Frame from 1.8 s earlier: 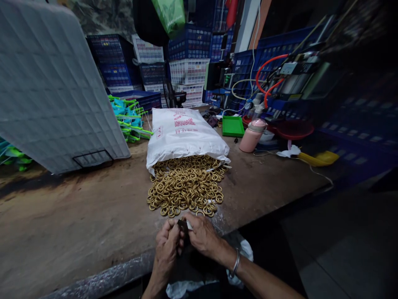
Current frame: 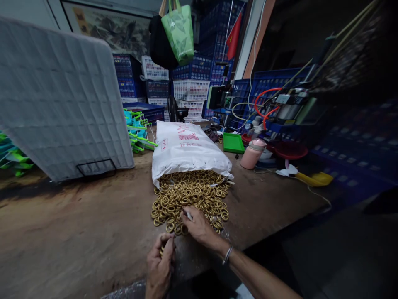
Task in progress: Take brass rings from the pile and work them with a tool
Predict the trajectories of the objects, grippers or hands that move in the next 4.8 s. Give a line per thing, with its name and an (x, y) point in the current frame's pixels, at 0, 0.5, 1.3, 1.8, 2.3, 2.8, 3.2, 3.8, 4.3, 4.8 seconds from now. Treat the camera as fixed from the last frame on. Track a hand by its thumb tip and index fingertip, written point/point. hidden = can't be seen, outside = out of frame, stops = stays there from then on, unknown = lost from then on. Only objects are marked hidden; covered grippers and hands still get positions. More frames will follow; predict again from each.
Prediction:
small knife with white-wrapped handle: (188, 215) (207, 218) (206, 227) (197, 240) (202, 223) (210, 204) (212, 203) (212, 217) (205, 225) (204, 224)
bunch of brass rings: (162, 250) hidden hidden hidden hidden (187, 263) (185, 258) hidden hidden hidden
brass ring: (182, 215) (198, 233) (196, 234) (191, 236) (196, 244) hidden hidden hidden hidden hidden
brass ring: hidden hidden hidden hidden hidden hidden hidden (204, 216) (194, 225) (195, 234)
left hand: (173, 238)/(173, 240) (201, 243)/(201, 234) (196, 234)/(198, 247) (194, 236)/(193, 242) (195, 242)/(195, 252) (192, 240)/(193, 243) (188, 238)/(189, 238) (189, 224)/(189, 221) (192, 234)/(192, 239) (193, 234)/(194, 239)
right hand: (182, 216)/(182, 222) (199, 227)/(197, 228) (197, 226)/(199, 237) (205, 245)/(196, 242) (211, 227)/(204, 224) (215, 207)/(212, 205) (216, 207)/(212, 206) (203, 219)/(204, 222) (197, 227)/(194, 225) (195, 224)/(196, 232)

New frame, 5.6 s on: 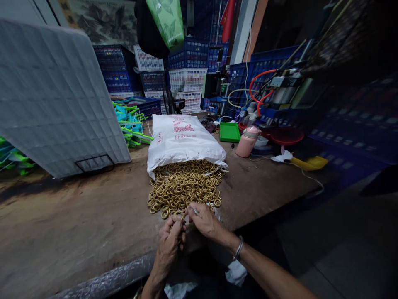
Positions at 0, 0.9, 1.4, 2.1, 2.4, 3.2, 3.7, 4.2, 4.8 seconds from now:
small knife with white-wrapped handle: (195, 210) (214, 195) (219, 191) (217, 204) (210, 219) (207, 222) (199, 234) (189, 225) (179, 222)
brass ring: (184, 218) (201, 261) hidden hidden hidden hidden hidden hidden hidden
brass ring: hidden hidden hidden (207, 206) (199, 222) (197, 229) (195, 231) (196, 249) hidden
left hand: (181, 217)/(182, 223) (199, 260)/(197, 274) unknown
right hand: (188, 212)/(189, 220) (217, 199)/(212, 196) (218, 194)/(216, 191) (208, 204)/(207, 207) (199, 219)/(197, 223) (198, 222)/(200, 229) (204, 239)/(197, 238) (197, 230)/(189, 222) (186, 222)/(182, 218)

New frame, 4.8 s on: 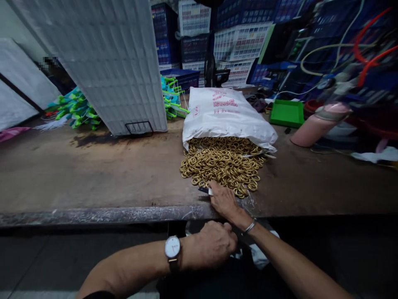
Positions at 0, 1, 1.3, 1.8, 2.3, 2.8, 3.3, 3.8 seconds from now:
small knife with white-wrapped handle: (208, 191) (226, 195) (226, 195) (227, 195) (238, 193) (239, 196) (238, 194) (236, 195)
brass ring: hidden (219, 198) (218, 198) (218, 198) (226, 193) (226, 199) stops
left hand: (225, 247)/(229, 244) (225, 246)/(228, 244) (224, 243)/(226, 243) (229, 247)/(229, 248) (228, 229)/(225, 221) (223, 196)/(219, 198) (227, 197)/(224, 204) (226, 200)/(226, 209)
right hand: (215, 192)/(211, 189) (222, 196)/(221, 197) (221, 195)/(221, 197) (221, 194)/(221, 197) (228, 193)/(230, 197) (230, 200)/(231, 202) (229, 193)/(228, 199) (230, 192)/(229, 199)

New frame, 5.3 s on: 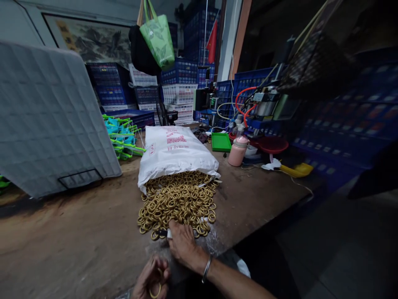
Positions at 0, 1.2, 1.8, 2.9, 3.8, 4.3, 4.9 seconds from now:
small knife with white-wrapped handle: (168, 233) (181, 244) (184, 233) (182, 248) (157, 243) (163, 229) (183, 233)
brass ring: hidden (172, 239) (174, 239) (174, 248) (152, 274) hidden hidden
bunch of brass rings: hidden hidden hidden hidden outside (142, 279) hidden
brass ring: hidden hidden hidden hidden hidden (159, 232) (172, 245)
right hand: (173, 239)/(171, 230) (180, 247)/(171, 243) (176, 233)/(176, 241) (187, 254)/(179, 253) (166, 246)/(156, 235) (167, 235)/(160, 231) (173, 235)/(176, 245)

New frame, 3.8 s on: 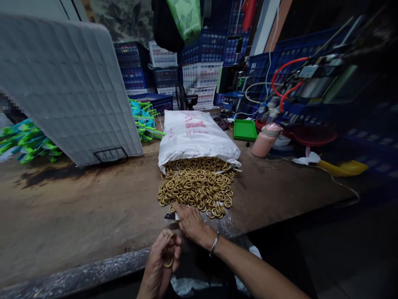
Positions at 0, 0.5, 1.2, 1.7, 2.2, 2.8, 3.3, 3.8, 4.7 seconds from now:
small knife with white-wrapped handle: (175, 216) (180, 206) (199, 212) (205, 209) (194, 219) (178, 216) (183, 208) (200, 208) (197, 216)
bunch of brass rings: (168, 258) (163, 240) hidden hidden hidden (167, 261) hidden hidden hidden
brass ring: hidden (176, 208) (189, 219) (194, 214) (190, 216) (170, 240) hidden hidden hidden
left hand: (172, 234)/(175, 236) (163, 223)/(165, 227) (189, 217)/(189, 222) (193, 216)/(191, 222) (193, 215)/(189, 222) (169, 237)/(173, 242) unknown
right hand: (183, 220)/(174, 210) (184, 211)/(177, 207) (191, 212)/(193, 221) (198, 207)/(197, 215) (200, 225)/(192, 219) (186, 221)/(178, 210) (185, 213)/(181, 210) (192, 214)/(194, 214) (189, 217)/(191, 226)

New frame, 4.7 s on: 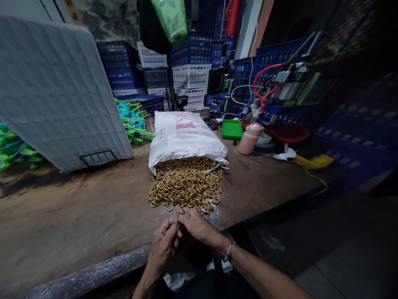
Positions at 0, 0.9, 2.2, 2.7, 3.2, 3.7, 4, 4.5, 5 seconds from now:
small knife with white-wrapped handle: (186, 213) (179, 225) (177, 221) (183, 214) (179, 216) (179, 221) (175, 226) (175, 224) (178, 211)
brass ring: hidden hidden hidden (173, 224) (171, 224) (170, 221) (169, 221) (169, 223) (163, 226)
left hand: (178, 223)/(180, 228) (173, 222)/(175, 228) (164, 223)/(165, 222) (170, 223)/(170, 230) (171, 223)/(172, 229) (169, 223)/(169, 227) (168, 224)/(168, 227) (167, 225)/(169, 230) (161, 226)/(164, 233)
right hand: (179, 215)/(180, 223) (185, 229)/(178, 224) (179, 224)/(174, 219) (175, 215)/(177, 224) (173, 217)/(177, 225) (180, 224)/(176, 225) (180, 230)/(174, 225) (182, 230)/(174, 225) (186, 214)/(180, 211)

